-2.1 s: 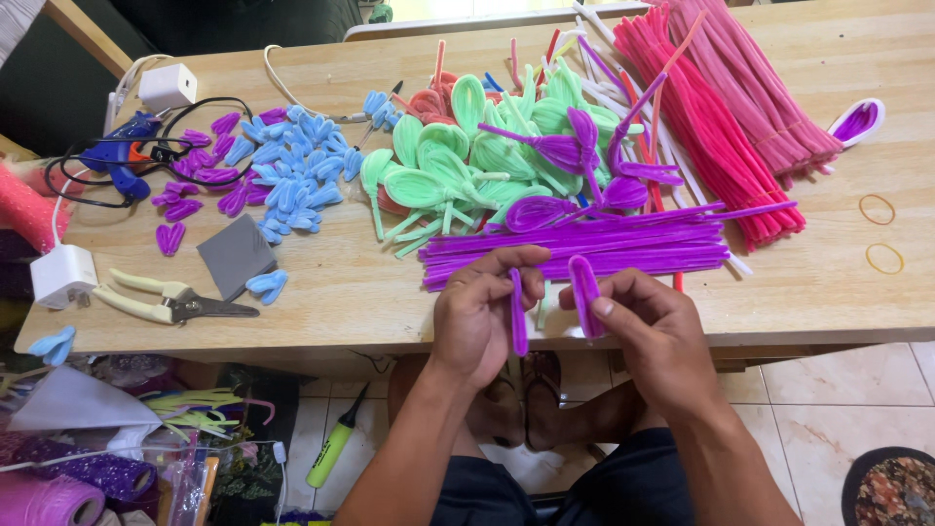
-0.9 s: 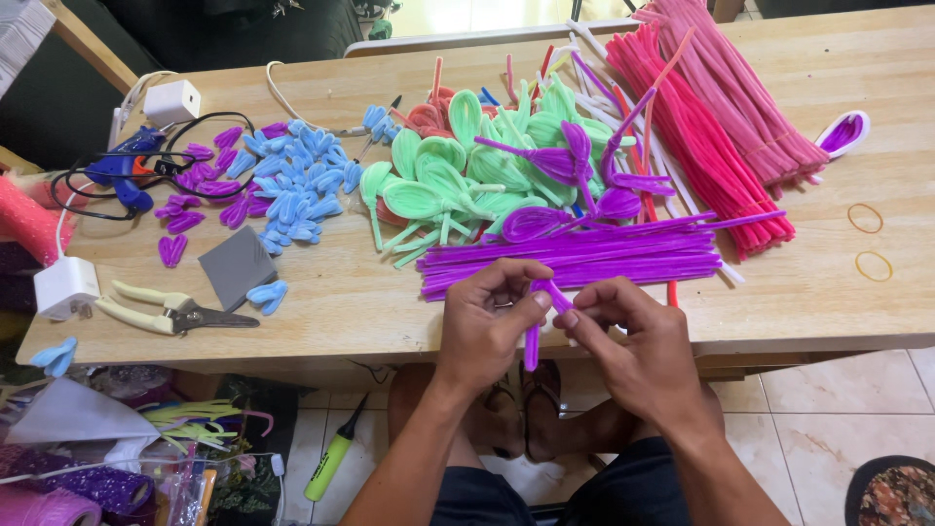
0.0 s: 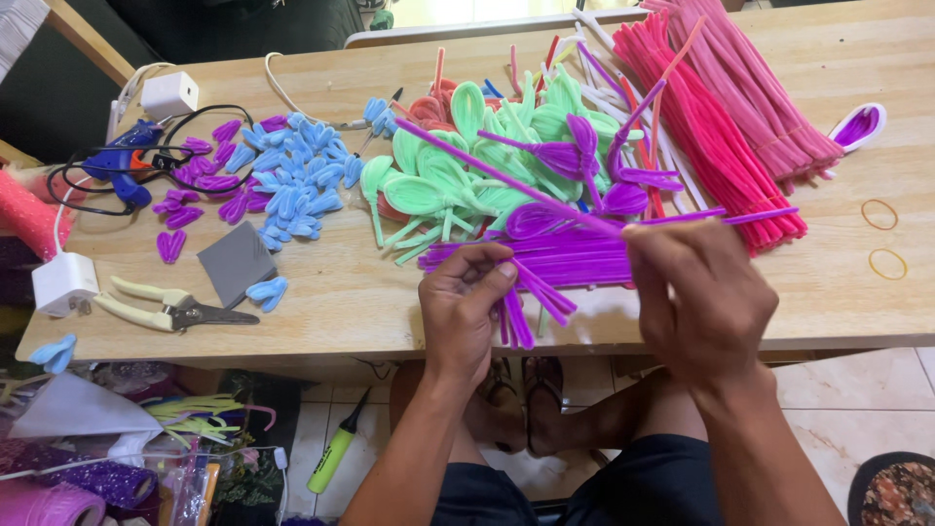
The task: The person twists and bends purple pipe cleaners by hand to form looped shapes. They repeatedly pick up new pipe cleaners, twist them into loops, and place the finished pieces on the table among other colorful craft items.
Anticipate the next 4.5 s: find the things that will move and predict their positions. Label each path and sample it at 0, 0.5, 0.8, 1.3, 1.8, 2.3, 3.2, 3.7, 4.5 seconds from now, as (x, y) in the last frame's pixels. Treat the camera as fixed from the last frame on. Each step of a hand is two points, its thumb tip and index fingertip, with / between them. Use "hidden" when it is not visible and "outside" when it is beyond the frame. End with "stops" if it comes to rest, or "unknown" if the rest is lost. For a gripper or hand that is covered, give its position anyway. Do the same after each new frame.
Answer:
purple pipe cleaner looped petal: (529, 300) (564, 332) (543, 346) (557, 382) (560, 341) (546, 342) (570, 313) (552, 377) (568, 335)
purple pipe cleaner: (519, 184) (517, 271) (543, 290) (595, 243) (634, 236) (628, 283) (582, 282) (575, 318) (533, 255)
left hand: (514, 269)/(508, 252) (547, 285)/(553, 265) (540, 288)/(555, 285) (585, 330)/(588, 332) (574, 309)/(594, 340) (559, 329)/(558, 363) (582, 314)/(571, 307) (576, 343)/(585, 347) (571, 297)/(563, 295)
right hand: (629, 239)/(629, 235) (581, 307)/(569, 309) (596, 328)/(583, 326) (601, 275)/(575, 277) (639, 262)/(608, 275) (584, 342)/(560, 308) (582, 300)/(585, 315) (578, 331)/(591, 341) (572, 332)/(561, 337)

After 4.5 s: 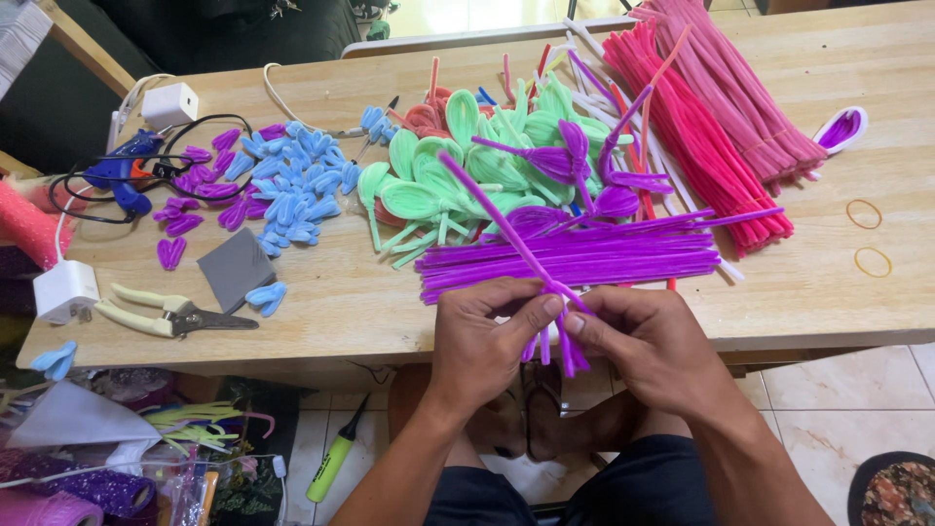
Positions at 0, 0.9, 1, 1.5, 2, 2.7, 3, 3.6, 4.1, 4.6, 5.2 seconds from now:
purple pipe cleaner looped petal: (561, 333) (551, 334) (554, 331) (559, 310) (566, 316) (572, 325) (575, 315) (572, 304) (582, 287) (594, 305) (573, 304)
purple pipe cleaner: (526, 256) (533, 265) (542, 266) (526, 238) (516, 244) (498, 255) (488, 266) (495, 250) (502, 227) hidden hidden
left hand: (563, 295)/(555, 294) (554, 302)/(546, 310) (561, 294)/(546, 315) (554, 301)/(544, 269) (560, 299)/(551, 286) (558, 305)/(557, 288) (561, 306)/(562, 307) (574, 303)/(571, 298) (578, 280)/(541, 275) (565, 296)/(566, 287) (586, 321)/(578, 283)
right hand: (565, 330)/(554, 335) (554, 345)/(559, 346) (549, 334)/(543, 342) (579, 320)/(580, 344) (560, 309)/(556, 338) (572, 330)/(564, 357) (578, 332)/(558, 331) (564, 321)/(574, 356) (575, 302)/(582, 339) (596, 323)/(606, 363) (573, 321)/(554, 340)

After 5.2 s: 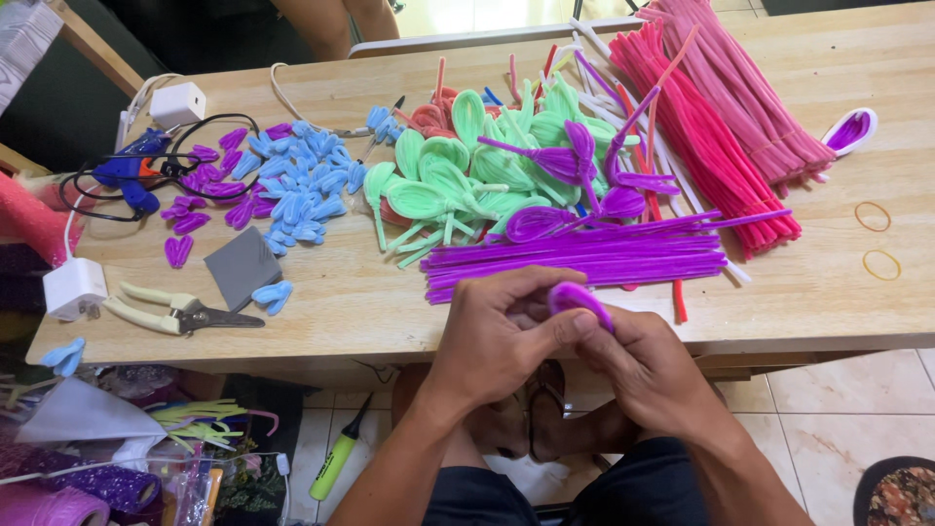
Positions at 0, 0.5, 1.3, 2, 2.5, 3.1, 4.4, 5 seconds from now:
purple pipe cleaner looped petal: (579, 304) (565, 296) (574, 331) (551, 318) (570, 314) (569, 312) (572, 333) (619, 384)
left hand: (592, 321)/(584, 283) (556, 266)/(552, 300) (564, 339)/(553, 360) (572, 319)/(566, 339) (564, 298)/(553, 336) (570, 305)/(567, 339) (570, 335)/(566, 356) (609, 391)/(587, 396)
right hand: (578, 322)/(559, 340) (590, 310)/(586, 366) (579, 339)/(601, 380) (576, 324)/(567, 319) (581, 318)/(567, 303) (590, 312)/(574, 313) (599, 336)/(598, 338) (609, 324)/(614, 335)

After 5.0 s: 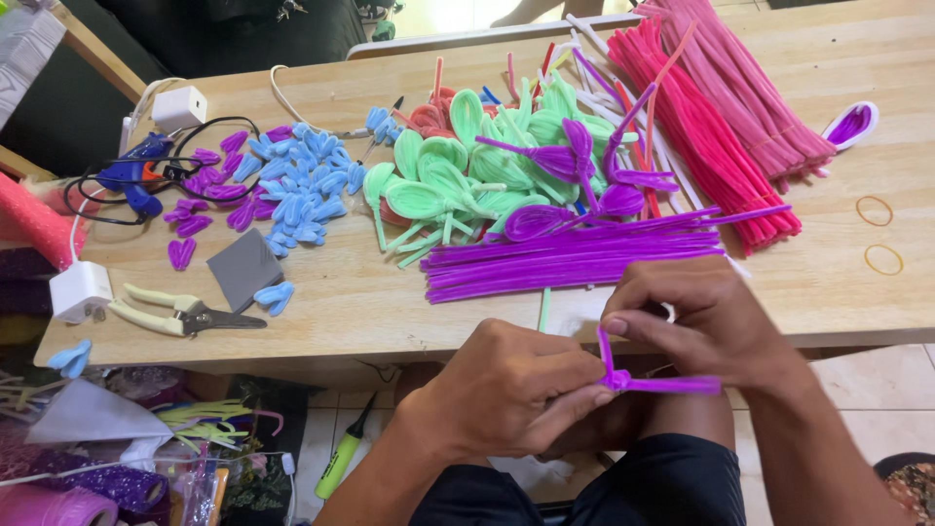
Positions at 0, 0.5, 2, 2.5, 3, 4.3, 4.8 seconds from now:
purple pipe cleaner looped petal: (617, 380) (593, 363) (598, 365) (555, 353) (546, 299) (565, 315) (581, 238)
left hand: (606, 387)/(584, 392) (577, 376)/(583, 367) (587, 374)/(579, 375) (576, 360)/(580, 373) (568, 314)/(551, 273) (574, 292)/(572, 298) (546, 288)/(539, 259)
right hand: (606, 320)/(612, 332) (607, 353)/(604, 364) (602, 369)/(607, 382) (589, 362)/(589, 359) (571, 340)/(545, 319) (571, 333)/(576, 392) (606, 253)/(618, 288)

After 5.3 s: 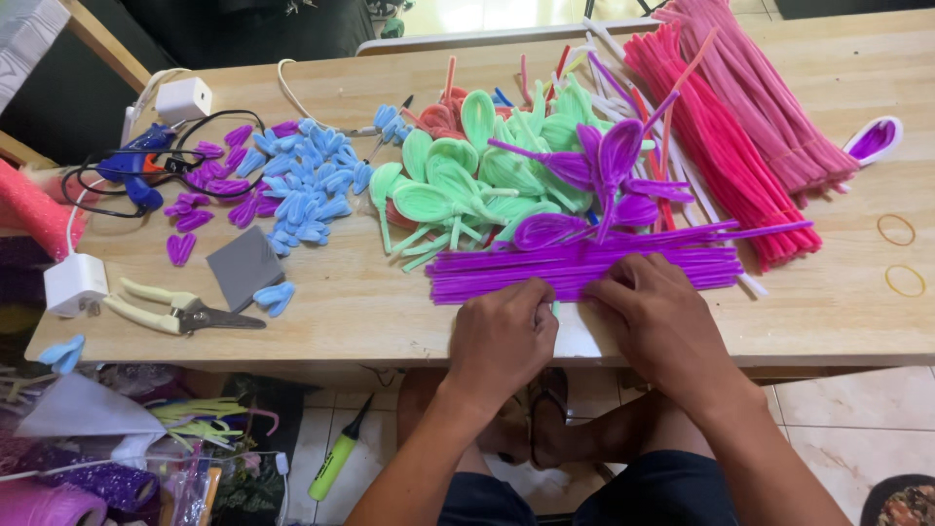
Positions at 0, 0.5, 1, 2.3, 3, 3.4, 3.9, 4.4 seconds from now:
purple pipe cleaner: hidden (544, 272) (569, 215) (581, 308) (552, 289) (540, 292) (548, 300) (543, 302)
purple pipe cleaner: hidden hidden (495, 279) (549, 271) stops
left hand: (537, 310)/(550, 305) (531, 292)/(530, 286) (540, 273)/(511, 338) (556, 261)/(564, 264) (527, 262)/(539, 259) (514, 272)/(521, 261) (511, 277)/(520, 264) (518, 272)/(528, 263)
right hand: (596, 299)/(590, 297) (600, 275)/(591, 276) (667, 264)/(658, 264) (593, 284)/(597, 261) (584, 299)/(546, 326) (594, 333)/(572, 347) (617, 326)/(594, 341) (591, 347)/(592, 375)

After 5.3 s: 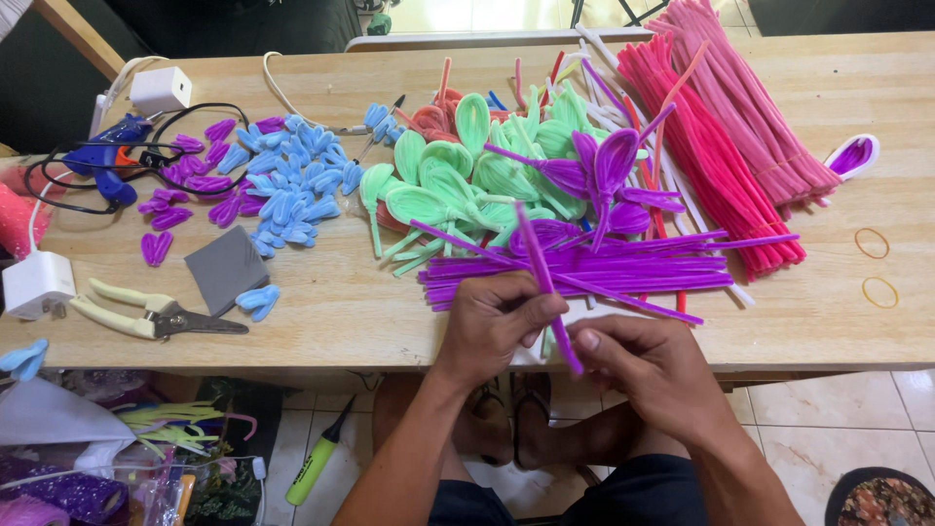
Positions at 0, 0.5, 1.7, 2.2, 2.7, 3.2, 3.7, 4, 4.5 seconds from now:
purple pipe cleaner: (548, 292) (573, 302) (533, 319) (497, 323) (518, 341) (521, 356) (510, 353) (502, 355) (490, 360)
purple pipe cleaner: (562, 279) (562, 279) (547, 249) (579, 373) (610, 358) (568, 324) (550, 313) (537, 304) (529, 309)
left hand: (563, 302)/(557, 320) (569, 311)/(564, 324) (515, 267)/(541, 282) (507, 259)/(520, 270) (548, 276)/(554, 286) (559, 289)/(564, 304) (542, 282)/(547, 292) (526, 283)/(534, 276) (517, 288)/(525, 279)
right hand: (580, 335)/(566, 345) (605, 282)/(596, 292) (597, 276)/(598, 280) (585, 395)/(587, 419) (634, 296)/(628, 300) (577, 324)/(572, 318) (574, 326)/(556, 332) (584, 344)/(553, 359) (585, 375)/(568, 357)

